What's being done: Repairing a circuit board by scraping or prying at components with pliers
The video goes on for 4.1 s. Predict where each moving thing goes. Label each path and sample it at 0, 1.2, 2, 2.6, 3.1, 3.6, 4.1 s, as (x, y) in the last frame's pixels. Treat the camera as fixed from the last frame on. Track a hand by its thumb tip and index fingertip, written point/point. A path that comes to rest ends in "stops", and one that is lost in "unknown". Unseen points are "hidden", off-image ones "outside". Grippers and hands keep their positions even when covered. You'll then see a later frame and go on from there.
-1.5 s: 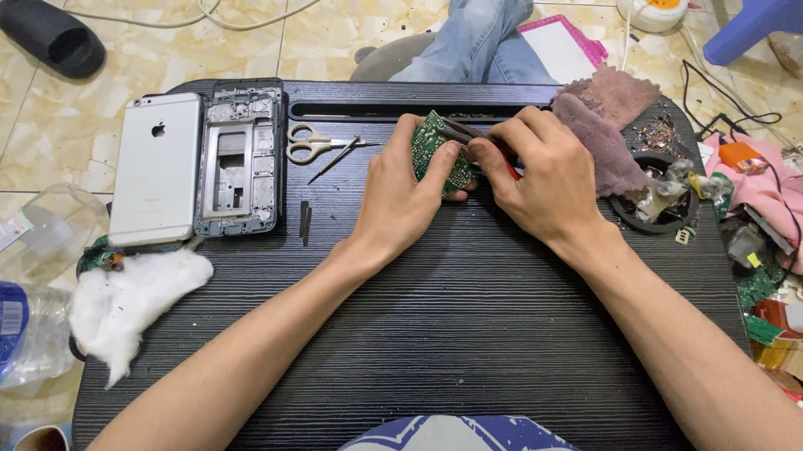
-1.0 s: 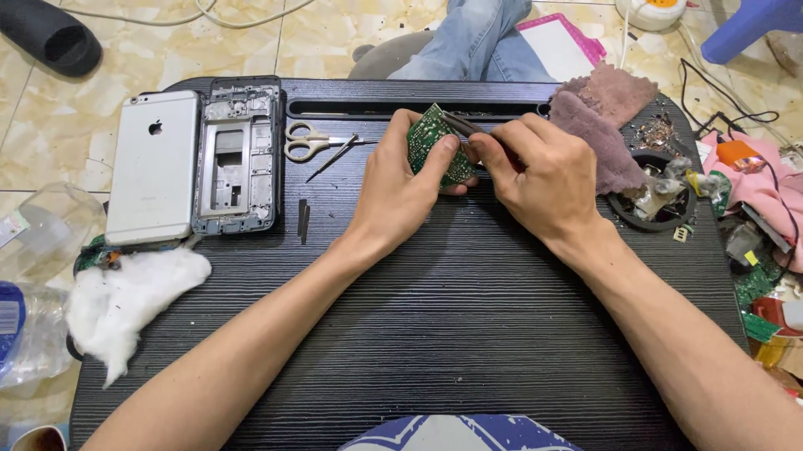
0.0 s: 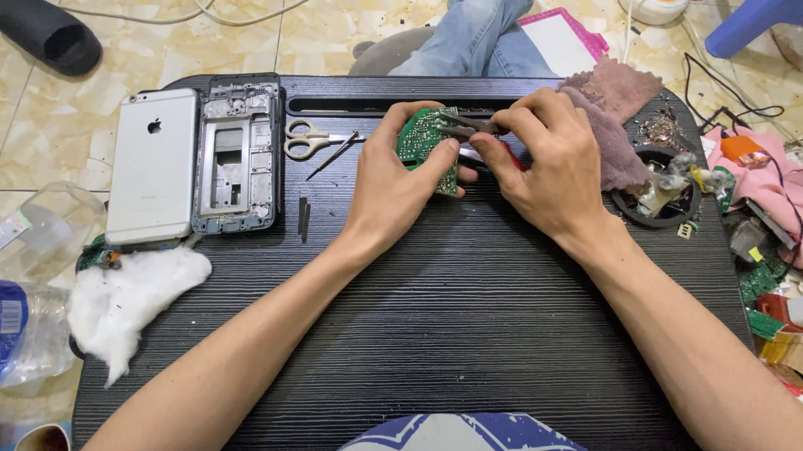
red-handled pliers: (492, 132) (490, 136) (494, 149) (498, 150) (497, 150) (497, 150) (494, 140)
left hand: (451, 142)/(444, 109) (457, 137)/(443, 132) (457, 144)/(442, 142) (466, 141)/(447, 143) (461, 142)/(440, 146) stops
right hand: (476, 130)/(494, 127) (477, 135)/(494, 128) (474, 142)/(492, 139) (477, 146)/(499, 149) (478, 142)/(492, 138) (475, 147)/(499, 149) (479, 141)/(490, 128)

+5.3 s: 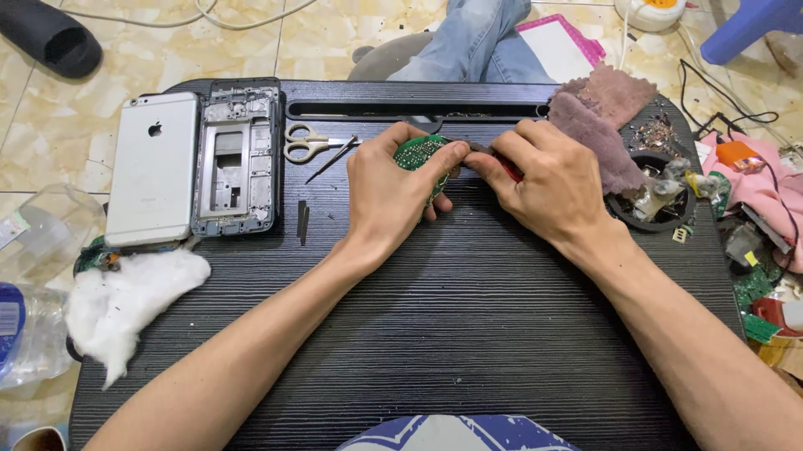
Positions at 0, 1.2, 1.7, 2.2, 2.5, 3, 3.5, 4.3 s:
red-handled pliers: (497, 157) (494, 155) (498, 158) (496, 155) (497, 139) stops
left hand: (458, 145)/(440, 151) (458, 142)/(439, 151) (461, 144)/(443, 151) (462, 144)/(444, 150) (463, 140)/(440, 141) (463, 144)/(449, 142) (461, 145)/(440, 135) (437, 149)/(426, 125)
right hand: (473, 155)/(498, 156) (472, 147)/(491, 147) (476, 150)/(497, 157) (475, 148)/(494, 147) (482, 137)/(503, 138) (473, 142)/(494, 139) (476, 143)/(500, 144) (482, 136)/(499, 138)

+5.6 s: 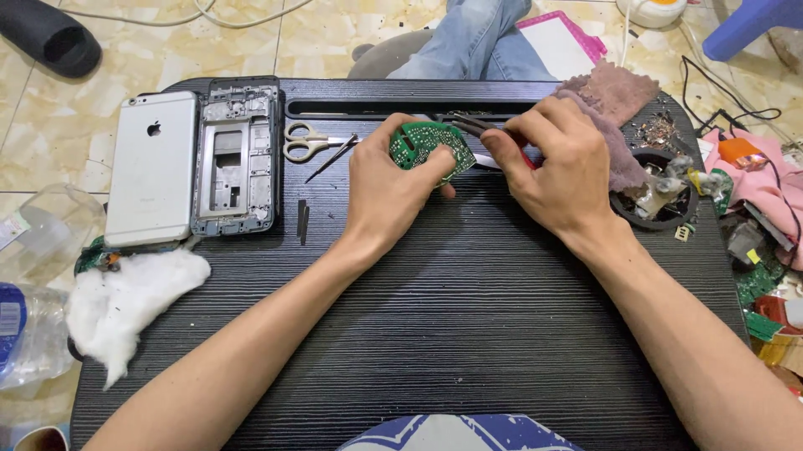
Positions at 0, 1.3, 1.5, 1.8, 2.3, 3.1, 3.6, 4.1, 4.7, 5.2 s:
green circuit board: (432, 148) (432, 137) (429, 135) (425, 129) (431, 132) (426, 131) (418, 139) stops
left hand: (440, 150)/(441, 131) (441, 139)/(426, 116) (440, 142)/(423, 103) (438, 136)/(414, 101) (428, 130)/(406, 108) (424, 128)/(409, 115) (419, 141)/(404, 93) (422, 146)/(409, 101) (446, 150)/(417, 111) (446, 148)/(416, 113)

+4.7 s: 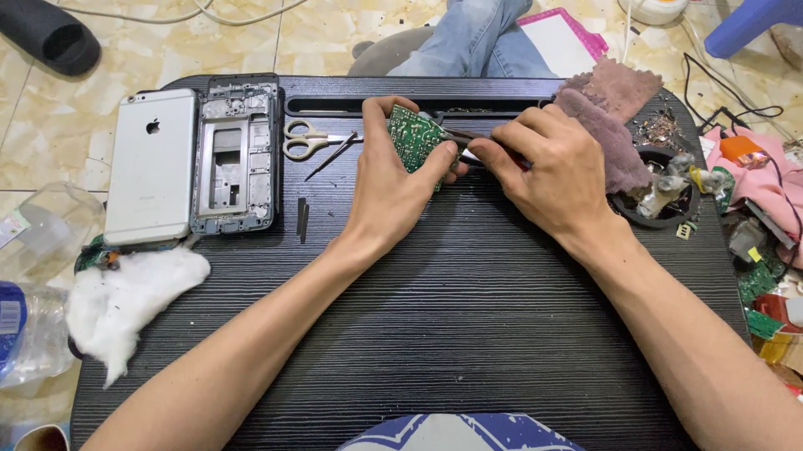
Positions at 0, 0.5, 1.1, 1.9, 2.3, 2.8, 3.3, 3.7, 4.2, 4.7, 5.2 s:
green circuit board: (419, 142) (417, 141) (416, 137) (412, 136) (414, 137) (411, 136) stops
red-handled pliers: (493, 145) (494, 145) (494, 145) (495, 140) (494, 145) (503, 130) (498, 138) stops
left hand: (446, 149)/(417, 109) (446, 147)/(416, 111) (447, 143)/(418, 106) (443, 140)/(409, 104) (446, 144)/(415, 102) (421, 127)/(392, 100) (417, 124)/(390, 97) (410, 113)/(393, 98) stops
right hand: (475, 139)/(495, 144) (475, 138)/(501, 138) (476, 140)/(503, 142) (479, 135)/(500, 139) (479, 137)/(499, 147) (488, 119)/(505, 130) (482, 130)/(496, 139) (478, 136)/(498, 143) (479, 142)/(499, 154) (478, 137)/(497, 141) (478, 135)/(500, 142)

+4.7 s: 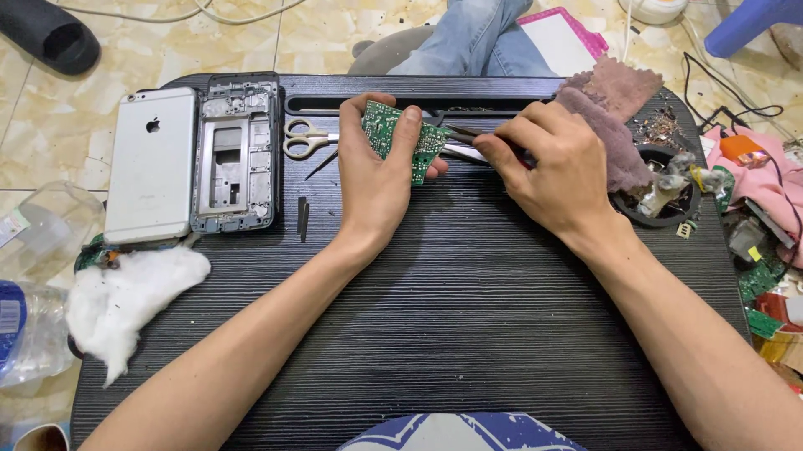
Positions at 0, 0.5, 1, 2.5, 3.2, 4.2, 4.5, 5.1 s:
green circuit board: (403, 138) (409, 140) (417, 138) (442, 161) (440, 156) stops
left hand: (411, 107)/(392, 96) (414, 108)/(398, 96) (422, 119)/(387, 100) (456, 141)/(443, 116) (442, 138)/(435, 104) (451, 139)/(432, 113) (444, 136)/(430, 120) (449, 139)/(438, 125)
right hand: (479, 135)/(498, 139) (478, 133)/(501, 141) (490, 120)/(505, 132) (480, 130)/(499, 140) (483, 127)/(500, 131) (475, 132)/(499, 129) stops

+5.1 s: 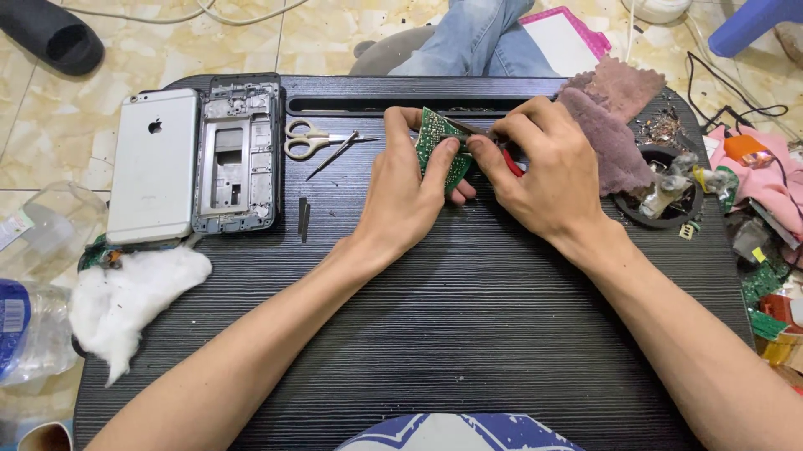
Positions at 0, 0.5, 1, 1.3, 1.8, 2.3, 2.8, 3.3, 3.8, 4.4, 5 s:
red-handled pliers: (492, 143) (487, 145) (489, 136) (490, 137) (493, 144) (494, 132) (502, 128) (491, 132) (491, 137) (491, 143) (487, 137)
left hand: (450, 140)/(438, 125) (446, 140)/(436, 128) (441, 132)/(435, 123) (448, 137)/(442, 128) (454, 136)/(446, 135) (442, 126)/(440, 123) (421, 130)/(435, 112) (442, 137)/(442, 109) (450, 138)/(448, 120) (452, 141)/(447, 127) (447, 132)/(447, 117)
right hand: (476, 136)/(494, 138) (467, 141)/(490, 139) (470, 135)/(496, 133) (471, 135)/(492, 133) (471, 137)/(493, 144) (478, 126)/(499, 130) (496, 126)/(506, 120) (471, 139)/(493, 118) (471, 139)/(488, 128) (467, 146)/(489, 136) (474, 143)/(492, 125)

